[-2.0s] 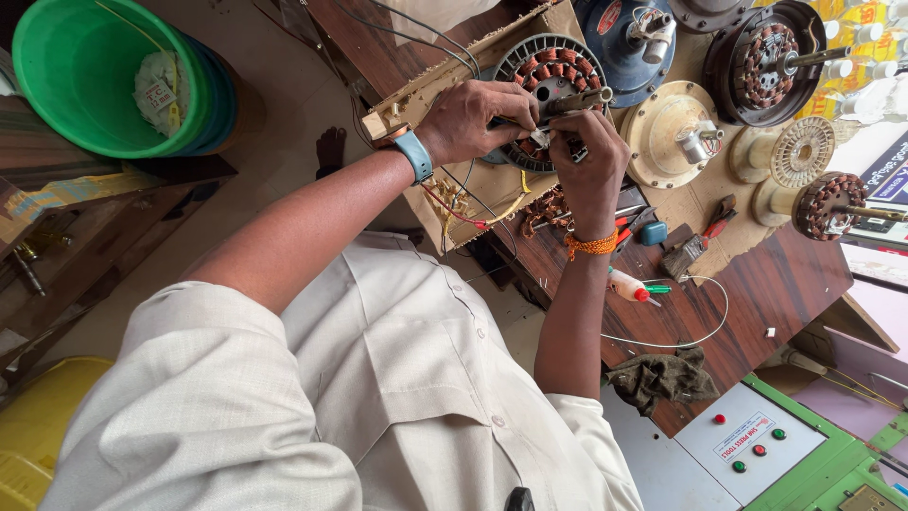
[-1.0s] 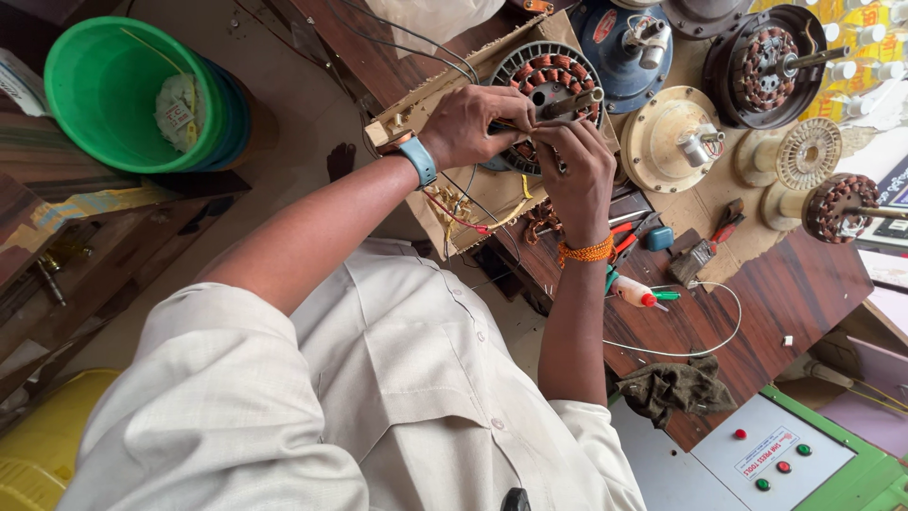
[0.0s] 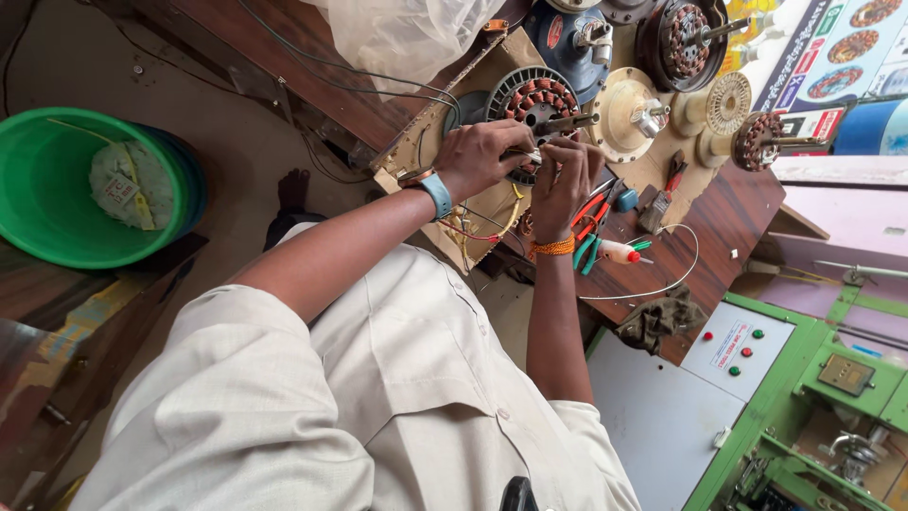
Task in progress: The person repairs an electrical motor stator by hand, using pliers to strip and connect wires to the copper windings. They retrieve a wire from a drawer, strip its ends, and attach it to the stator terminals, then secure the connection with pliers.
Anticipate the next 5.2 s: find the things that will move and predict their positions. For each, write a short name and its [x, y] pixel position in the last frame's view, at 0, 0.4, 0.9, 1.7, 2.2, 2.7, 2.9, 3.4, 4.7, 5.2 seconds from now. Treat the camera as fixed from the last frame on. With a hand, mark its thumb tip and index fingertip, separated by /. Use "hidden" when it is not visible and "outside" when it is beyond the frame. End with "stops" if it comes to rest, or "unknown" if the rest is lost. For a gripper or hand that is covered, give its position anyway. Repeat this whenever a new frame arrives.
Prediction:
left hand: [527, 160]/[526, 146] [533, 149]/[546, 134] [540, 150]/[536, 142] [536, 145]/[536, 138] [536, 152]/[534, 145] [523, 148]/[527, 147] [518, 154]/[526, 151] [514, 145]/[517, 145] [526, 144]/[523, 138] [521, 148]/[524, 142]
right hand: [545, 148]/[549, 151] [552, 150]/[553, 153] [553, 144]/[561, 143] [554, 132]/[556, 135] [543, 144]/[550, 144] [561, 134]/[546, 140] [574, 159]/[556, 163] [568, 266]/[555, 270] [536, 138]/[544, 138] [557, 131]/[543, 143]

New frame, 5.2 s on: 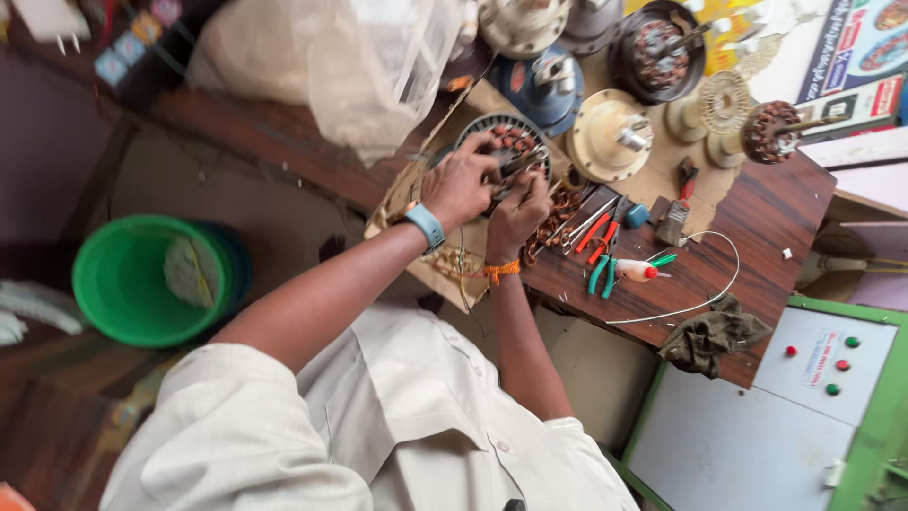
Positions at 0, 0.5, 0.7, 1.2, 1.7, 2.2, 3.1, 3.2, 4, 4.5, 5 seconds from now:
steel scissors: [589, 221] [589, 221] [589, 221] [592, 226] [608, 225] [640, 270] [604, 320] [612, 326] [582, 312] [561, 302] [485, 244]
left hand: [494, 189]/[496, 183] [491, 187]/[491, 175] [490, 185]/[487, 177] [511, 192]/[490, 183] [512, 192]/[491, 177] [509, 130]/[499, 125] [409, 4]/[402, 13] [414, 9]/[411, 19] [495, 182]/[490, 173] [500, 189]/[491, 182] [496, 187]/[492, 182]
right hand: [524, 168]/[515, 181] [603, 221]/[603, 227] [581, 225]/[610, 220] [583, 229]/[604, 226] [588, 238]/[610, 217] [641, 270]/[634, 264] [593, 330]/[590, 315] [603, 331]/[600, 315] unknown

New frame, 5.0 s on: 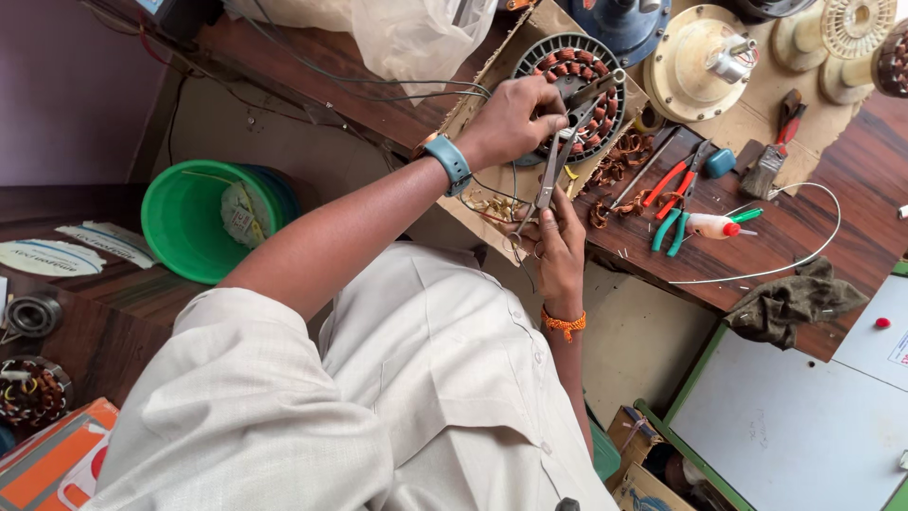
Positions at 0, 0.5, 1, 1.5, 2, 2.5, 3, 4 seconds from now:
steel scissors: [546, 187] [547, 179] [551, 172] [591, 198] [573, 199] [561, 193] [558, 186] [660, 222]
left hand: [561, 123]/[556, 117] [533, 130]/[533, 126] [530, 131]/[527, 129] [519, 111]/[514, 98] [587, 125]/[578, 116] [554, 123]/[553, 119] [551, 130]/[542, 130] [532, 94]/[517, 54]
right hand: [547, 213]/[545, 184] [548, 202]/[535, 178] [551, 203]/[540, 177] [581, 212]/[581, 189] [559, 220]/[557, 191] [547, 219]/[542, 189] [551, 210]/[541, 181] [645, 224]/[649, 211]

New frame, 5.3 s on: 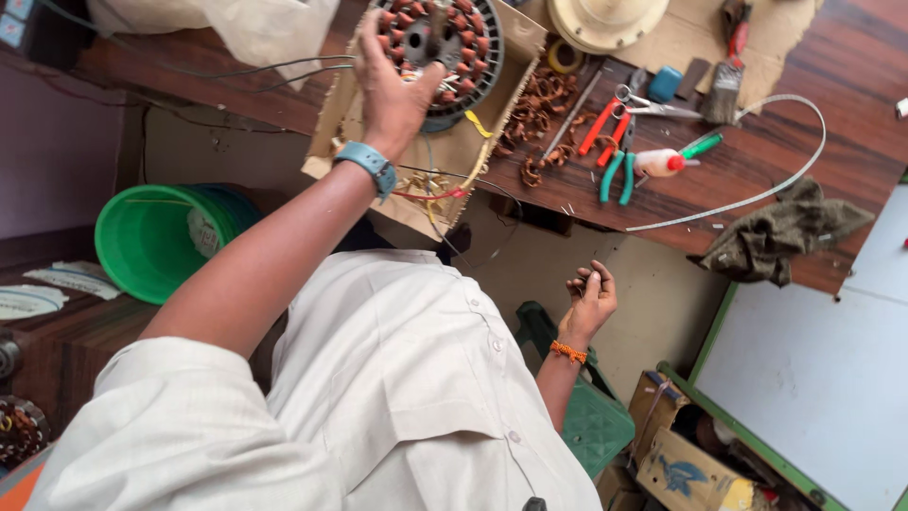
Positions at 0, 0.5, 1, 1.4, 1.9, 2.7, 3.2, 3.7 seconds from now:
left hand: [440, 72]/[375, 10] [378, 61]/[333, 22] [282, 95]/[312, 101] [227, 226]/[257, 214] [81, 437]/[148, 419] outside outside outside
right hand: [597, 275]/[593, 265] [641, 349]/[610, 338] outside [271, 506]/[310, 488] outside [618, 400]/[614, 392] [418, 422]/[415, 419] outside/[197, 493]

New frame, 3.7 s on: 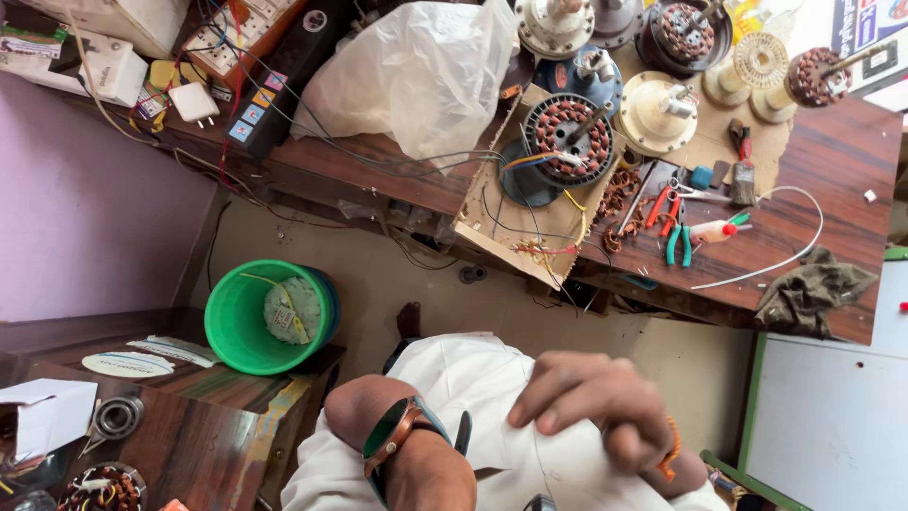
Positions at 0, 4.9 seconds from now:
left hand: outside [479, 10]/[484, 17]
right hand: [629, 442]/[551, 427] [608, 189]/[604, 191]

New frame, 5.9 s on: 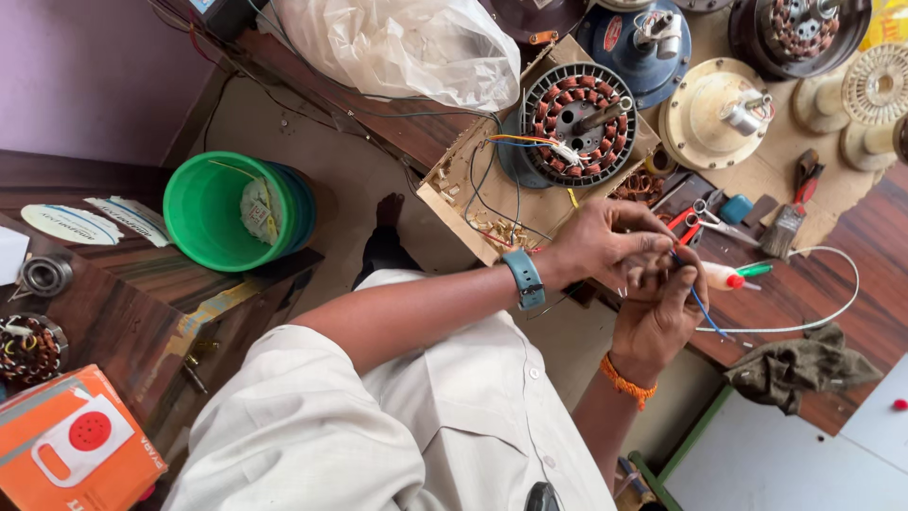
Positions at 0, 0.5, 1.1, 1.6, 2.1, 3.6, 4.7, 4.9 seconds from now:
short blue wire: [698, 299] [670, 293] [667, 296] [671, 272] [699, 287] [734, 154] [669, 106] [663, 105]
left hand: [668, 244]/[673, 239] [624, 241]/[610, 228] [618, 253]/[619, 248] [610, 256]/[605, 244] [602, 123]/[605, 97] [556, 193]/[557, 189] [518, 244]/[525, 239] [522, 250]/[528, 242]
right hand: [695, 276]/[680, 257] [670, 285]/[648, 273] [673, 296]/[652, 287] [684, 277]/[667, 277] [721, 301]/[703, 297] [750, 144]/[728, 160] [661, 102]/[671, 101] [668, 104]/[677, 103]

